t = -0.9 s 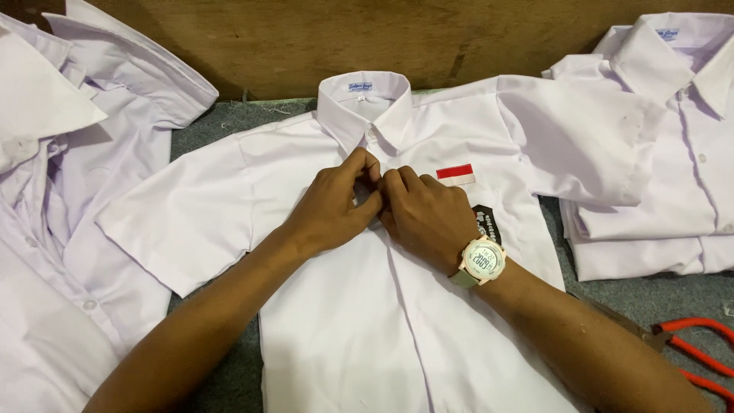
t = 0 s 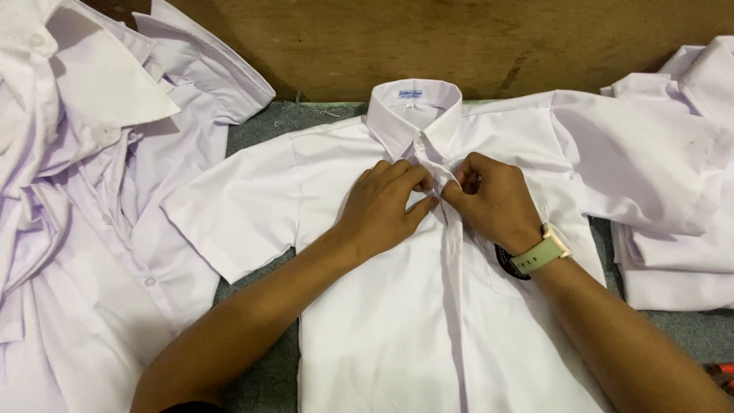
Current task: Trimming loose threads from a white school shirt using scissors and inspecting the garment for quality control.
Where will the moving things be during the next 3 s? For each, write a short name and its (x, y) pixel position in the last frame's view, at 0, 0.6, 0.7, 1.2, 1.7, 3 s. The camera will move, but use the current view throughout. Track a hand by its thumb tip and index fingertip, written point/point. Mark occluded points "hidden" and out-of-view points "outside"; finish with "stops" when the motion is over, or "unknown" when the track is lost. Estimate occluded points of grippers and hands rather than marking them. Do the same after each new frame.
right hand: (450, 186)/(461, 189) (439, 195)/(445, 191) (440, 194)/(445, 190) (440, 197)/(444, 189) (447, 191)/(442, 188) (443, 191)/(435, 186)

